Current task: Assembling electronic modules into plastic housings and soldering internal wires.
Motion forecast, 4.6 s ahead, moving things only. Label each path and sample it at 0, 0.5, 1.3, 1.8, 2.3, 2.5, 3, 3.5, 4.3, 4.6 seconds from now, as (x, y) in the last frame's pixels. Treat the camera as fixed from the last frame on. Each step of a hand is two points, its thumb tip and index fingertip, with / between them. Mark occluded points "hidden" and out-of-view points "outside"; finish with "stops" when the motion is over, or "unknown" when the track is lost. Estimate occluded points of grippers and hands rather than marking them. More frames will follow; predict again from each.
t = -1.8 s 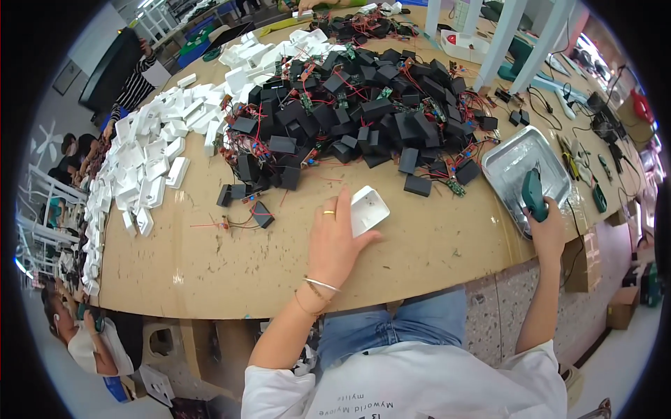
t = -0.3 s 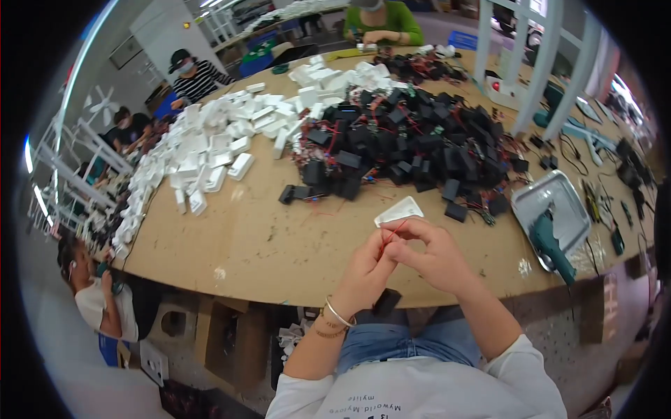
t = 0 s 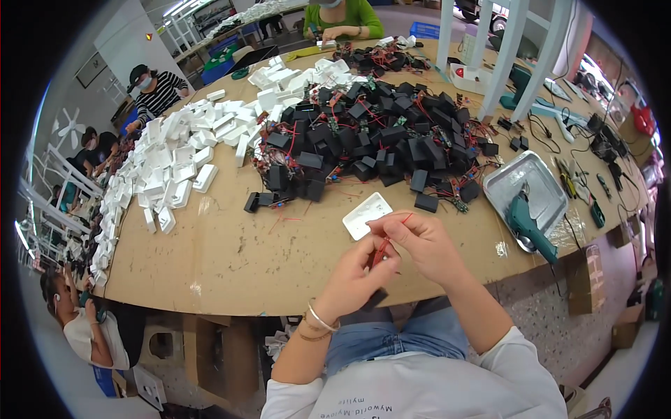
white plastic housing: (367, 216) (367, 216) (367, 216) (377, 229) (412, 235) (415, 235) (415, 234) (420, 233) (424, 229) (431, 228)
green soldering gun: (525, 221) (525, 221) (525, 221) (525, 221) (525, 221) (525, 221) (521, 219) (528, 215) (471, 304) (473, 306)
black module with circuit board and red wires: (374, 296) (387, 236) (385, 268) (304, 272) (343, 264) (343, 263) (338, 264) (341, 265) (343, 263) (348, 263)
left hand: (391, 256)/(393, 257) (382, 241)/(390, 236) (380, 243)/(387, 246) (359, 230)/(360, 230) (413, 240)/(406, 239) (414, 241)/(407, 241) (411, 242)/(405, 240) (417, 244)/(415, 239) (417, 239)/(414, 236) (422, 238)/(419, 235)
right hand: (384, 228)/(370, 227) (401, 223)/(388, 214) (394, 227)/(383, 223) (388, 222)/(391, 199) (425, 246)/(424, 216) (428, 249)/(427, 218) (527, 231)/(543, 213) (526, 236)/(543, 219) (451, 338)/(461, 318) (452, 339)/(464, 315)

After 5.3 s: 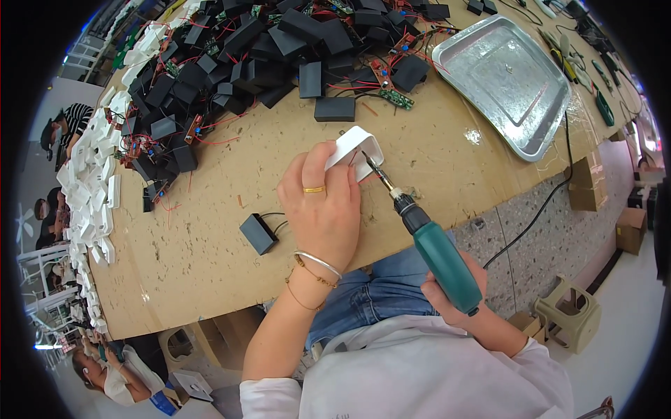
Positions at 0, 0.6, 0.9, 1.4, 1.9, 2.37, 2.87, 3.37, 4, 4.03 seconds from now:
green soldering gun: (436, 249) (435, 244) (436, 236) (438, 235) (445, 230) (450, 226) (450, 226) (455, 231) (475, 246) (477, 246)
right hand: (423, 283)/(432, 256) (416, 282)/(429, 246) (414, 280)/(428, 243) (416, 279)/(430, 242) (420, 273)/(431, 247) (429, 271)/(434, 241) (429, 271)/(436, 238) (431, 275)/(440, 237) (445, 293)/(448, 244) (447, 295)/(450, 244)

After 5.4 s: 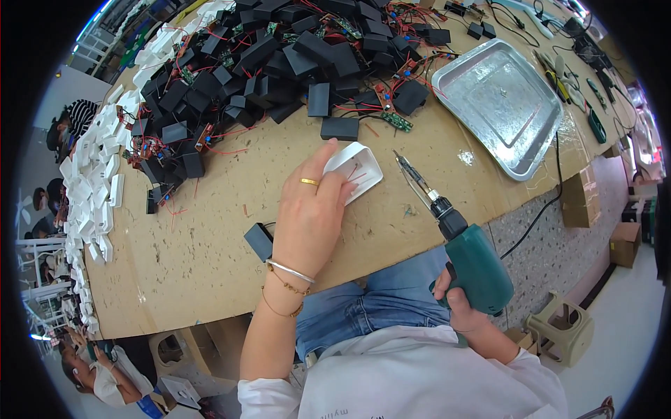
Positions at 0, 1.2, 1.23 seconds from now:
green soldering gun: (469, 251) (430, 240) (431, 240)
right hand: (445, 296)/(442, 253) (409, 283)/(422, 252) (408, 282)/(422, 251)

